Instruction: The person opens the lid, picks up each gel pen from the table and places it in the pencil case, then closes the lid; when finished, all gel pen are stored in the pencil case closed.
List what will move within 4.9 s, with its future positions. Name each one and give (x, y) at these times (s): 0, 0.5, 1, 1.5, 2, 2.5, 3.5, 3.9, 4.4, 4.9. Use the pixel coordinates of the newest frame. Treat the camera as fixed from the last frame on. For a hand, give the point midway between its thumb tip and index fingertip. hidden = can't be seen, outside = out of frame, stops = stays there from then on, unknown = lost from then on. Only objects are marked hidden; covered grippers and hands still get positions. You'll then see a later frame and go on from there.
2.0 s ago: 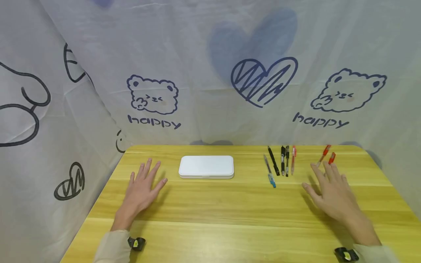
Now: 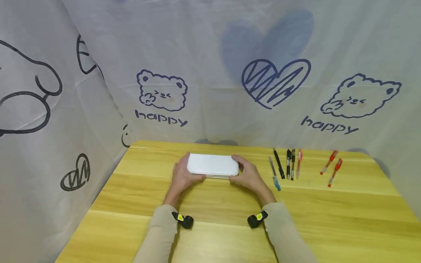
red gel pen: (335, 172) (335, 172) (335, 172) (335, 172) (335, 172) (335, 172) (336, 171) (337, 171) (336, 171) (322, 156)
right hand: (229, 164) (230, 163) (231, 159) (232, 156) (233, 156) (253, 151) (326, 166) (330, 173) (329, 175) (316, 162)

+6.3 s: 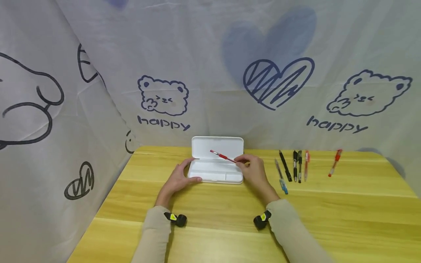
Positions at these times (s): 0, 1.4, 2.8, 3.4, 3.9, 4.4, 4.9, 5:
red gel pen: (228, 159) (216, 170) stops
red gel pen: (335, 163) (335, 163) (336, 160) (339, 162) (340, 163) (331, 150) (292, 144) (284, 145)
right hand: (233, 160) (236, 157) (322, 159) (330, 169) (333, 172) (331, 163) (299, 155) (291, 156)

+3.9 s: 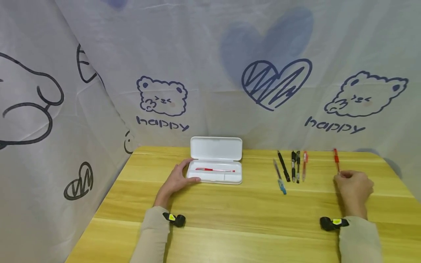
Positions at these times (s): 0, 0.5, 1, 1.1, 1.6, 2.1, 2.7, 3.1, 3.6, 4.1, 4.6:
red gel pen: (337, 163) (329, 151) (291, 144) (283, 145) (242, 156) (219, 161) (216, 167) stops
right hand: (331, 172) (329, 163) (297, 156) (290, 156) (253, 160) (231, 161) (227, 165) (232, 161) (253, 156) (278, 156) (296, 161)

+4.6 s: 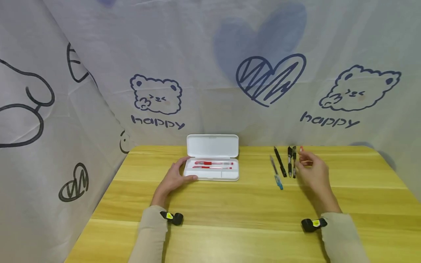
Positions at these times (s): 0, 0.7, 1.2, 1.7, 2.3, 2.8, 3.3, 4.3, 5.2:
pink gel pen: (301, 156) (302, 158) (299, 152) (277, 153) (241, 158) (220, 158) (214, 162) stops
right hand: (292, 156) (301, 166) (301, 162) (284, 161) (252, 162) (232, 160) (223, 162) (250, 156) (290, 162)

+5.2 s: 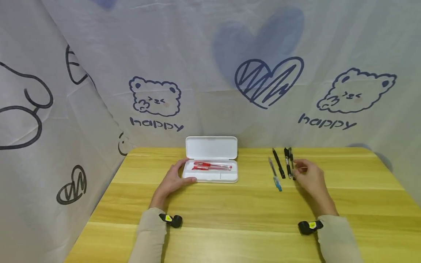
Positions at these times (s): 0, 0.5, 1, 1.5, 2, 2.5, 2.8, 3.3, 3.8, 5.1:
black gel pen with clear barrel: (292, 163) (299, 163) (291, 155) (266, 157) (236, 159) (218, 161) (215, 162) stops
right hand: (288, 163) (297, 168) (295, 164) (273, 163) (245, 162) (228, 161) (225, 161) (227, 159) (241, 158) (284, 163)

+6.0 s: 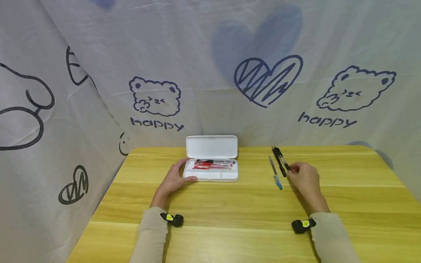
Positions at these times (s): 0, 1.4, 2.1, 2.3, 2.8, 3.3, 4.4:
black gel pen with thick grip: (283, 161) (227, 156) (215, 164) stops
right hand: (284, 167) (237, 160) (224, 162) (225, 161) (240, 158) (266, 157) (283, 167)

